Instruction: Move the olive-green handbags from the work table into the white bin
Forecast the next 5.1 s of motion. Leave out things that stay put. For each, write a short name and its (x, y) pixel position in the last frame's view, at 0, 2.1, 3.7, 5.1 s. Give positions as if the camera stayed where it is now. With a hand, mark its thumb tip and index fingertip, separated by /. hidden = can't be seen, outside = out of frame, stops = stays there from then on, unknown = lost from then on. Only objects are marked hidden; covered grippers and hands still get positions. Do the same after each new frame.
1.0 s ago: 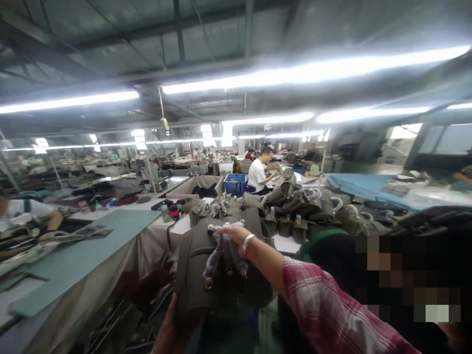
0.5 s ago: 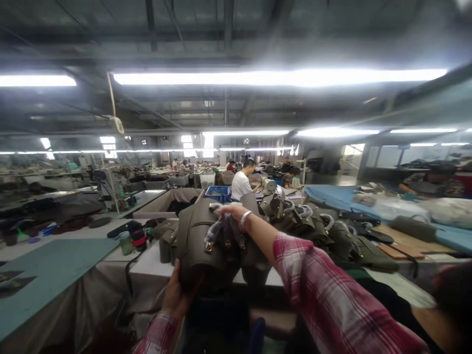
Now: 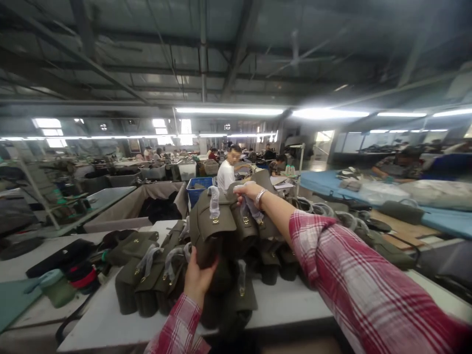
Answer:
bunch of olive-green handbags: (232, 220) (235, 238) (228, 233) (244, 234)
left hand: (196, 248)/(202, 243) (262, 269)/(263, 250) unknown
right hand: (234, 190)/(237, 192) (252, 203)/(255, 204) (233, 204)/(237, 191) (260, 262)/(258, 254)

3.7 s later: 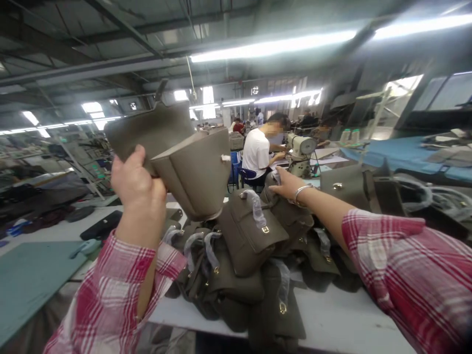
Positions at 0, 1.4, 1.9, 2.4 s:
bunch of olive-green handbags: (262, 226) (312, 254) hidden hidden
right hand: (272, 186)/(278, 167) (363, 337)/(347, 303) unknown

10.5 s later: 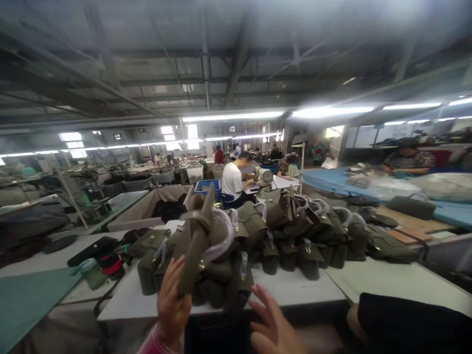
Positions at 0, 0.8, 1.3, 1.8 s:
olive-green handbag: hidden (185, 225) (196, 221) (198, 220)
olive-green handbag: (201, 241) (265, 215) (250, 206) (251, 214)
left hand: (185, 283)/(190, 268) (273, 254)/(280, 247) (194, 234)/(191, 224) (192, 225)/(191, 228)
right hand: (257, 332)/(258, 288) (272, 226)/(279, 228) (259, 209)/(261, 208) (262, 216)/(259, 217)

